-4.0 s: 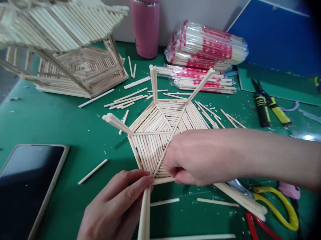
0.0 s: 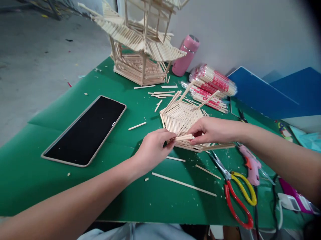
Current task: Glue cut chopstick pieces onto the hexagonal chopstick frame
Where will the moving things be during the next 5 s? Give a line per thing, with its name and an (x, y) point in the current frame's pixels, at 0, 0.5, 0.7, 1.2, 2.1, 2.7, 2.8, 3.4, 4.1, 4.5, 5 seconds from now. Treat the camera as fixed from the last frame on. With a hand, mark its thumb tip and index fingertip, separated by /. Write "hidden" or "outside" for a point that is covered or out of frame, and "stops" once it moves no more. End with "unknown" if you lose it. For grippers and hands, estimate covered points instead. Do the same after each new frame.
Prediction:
short cut chopstick piece: hidden hidden hidden hidden (190, 143) (191, 143) (191, 144) (189, 145) (189, 143) (184, 134) (183, 130)
left hand: (174, 141)/(179, 140) (175, 141)/(179, 140) (174, 141)/(179, 141) (173, 141)/(179, 140) (176, 141)/(178, 144) (177, 141)/(177, 145) (178, 142)/(177, 146) (179, 144)/(177, 139) (183, 143)/(179, 135) (179, 134)/(175, 127) (181, 127)/(175, 121)
right hand: (193, 145)/(196, 148) (193, 145)/(194, 148) (192, 145)/(194, 148) (193, 145)/(195, 148) (195, 142)/(193, 146) (197, 138)/(192, 139) (204, 130)/(198, 129) (216, 195)/(210, 184) (207, 199)/(195, 187) (203, 197)/(192, 188) (201, 198)/(190, 189)

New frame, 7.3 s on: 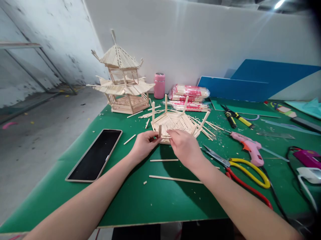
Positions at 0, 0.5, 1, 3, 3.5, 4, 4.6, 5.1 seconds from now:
short cut chopstick piece: (166, 138) (165, 137) (173, 134) (190, 151) (191, 152) (192, 153) (191, 154) (190, 156)
scissors with red and yellow handles: (227, 163) (227, 163) (227, 163) hidden (211, 178) (211, 180) (212, 184) (212, 183)
left hand: (162, 139)/(163, 138) (162, 140)/(163, 139) (163, 143)/(165, 143) (192, 152)/(196, 161) (191, 155)/(199, 159) (191, 157)/(198, 165) (188, 161)/(194, 171) (188, 162)/(194, 171)
right hand: (173, 139)/(167, 135) (170, 135)/(166, 137) (175, 141)/(175, 123) unknown

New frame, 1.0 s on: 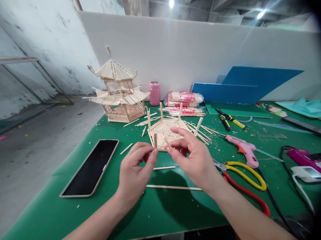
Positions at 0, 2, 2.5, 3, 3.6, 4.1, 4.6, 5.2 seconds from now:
short cut chopstick piece: (167, 143) (185, 158) (186, 159) (187, 160) (186, 161) stops
scissors with red and yellow handles: (224, 167) hidden (209, 184) (209, 186) stops
left hand: (158, 152)/(160, 151) (187, 159)/(191, 168) (187, 162)/(194, 165) (187, 164)/(194, 172) (184, 169)/(189, 179) (183, 169)/(189, 178) (183, 169)/(190, 177) (183, 168)/(190, 175)

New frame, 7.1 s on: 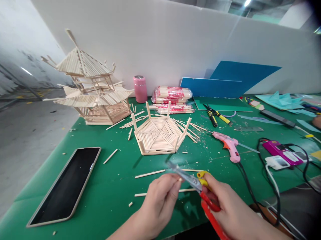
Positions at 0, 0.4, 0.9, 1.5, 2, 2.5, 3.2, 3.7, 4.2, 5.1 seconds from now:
short cut chopstick piece: (180, 180) (174, 173) hidden hidden (163, 192) (174, 184) (158, 121) (154, 145) (154, 150) (152, 155)
scissors with red and yellow handles: (198, 185) (201, 182) (202, 183) (200, 182) (222, 165) (215, 162) stops
left hand: (177, 186)/(183, 191) (175, 176)/(179, 186) (174, 176)/(179, 181) (176, 176)/(178, 184) (171, 166)/(177, 169) (176, 177)/(180, 183) (143, 153)/(142, 145) (142, 152)/(148, 150) (142, 158)/(149, 153) (142, 161)/(147, 155)
right hand: (204, 200)/(205, 196) (203, 201)/(207, 190) (205, 199)/(207, 184) (203, 192)/(208, 187) (227, 174)/(228, 163) (183, 193)/(181, 201) (157, 119)/(156, 122) (161, 134)/(163, 138) (159, 141)/(162, 145) (161, 153)/(162, 155)

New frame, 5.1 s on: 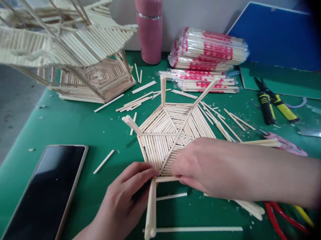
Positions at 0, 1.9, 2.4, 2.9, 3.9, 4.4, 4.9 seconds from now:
short cut chopstick piece: (171, 179) (176, 179) (179, 184) (181, 182) (183, 178) (188, 176) (189, 176)
left hand: (154, 184)/(162, 175) (154, 188)/(166, 183) (152, 187)/(167, 184) (151, 186)/(166, 182) (163, 186)/(174, 178) (169, 177)/(178, 180) (168, 178)/(178, 181)
right hand: (188, 180)/(189, 184) (194, 174)/(204, 183) unknown

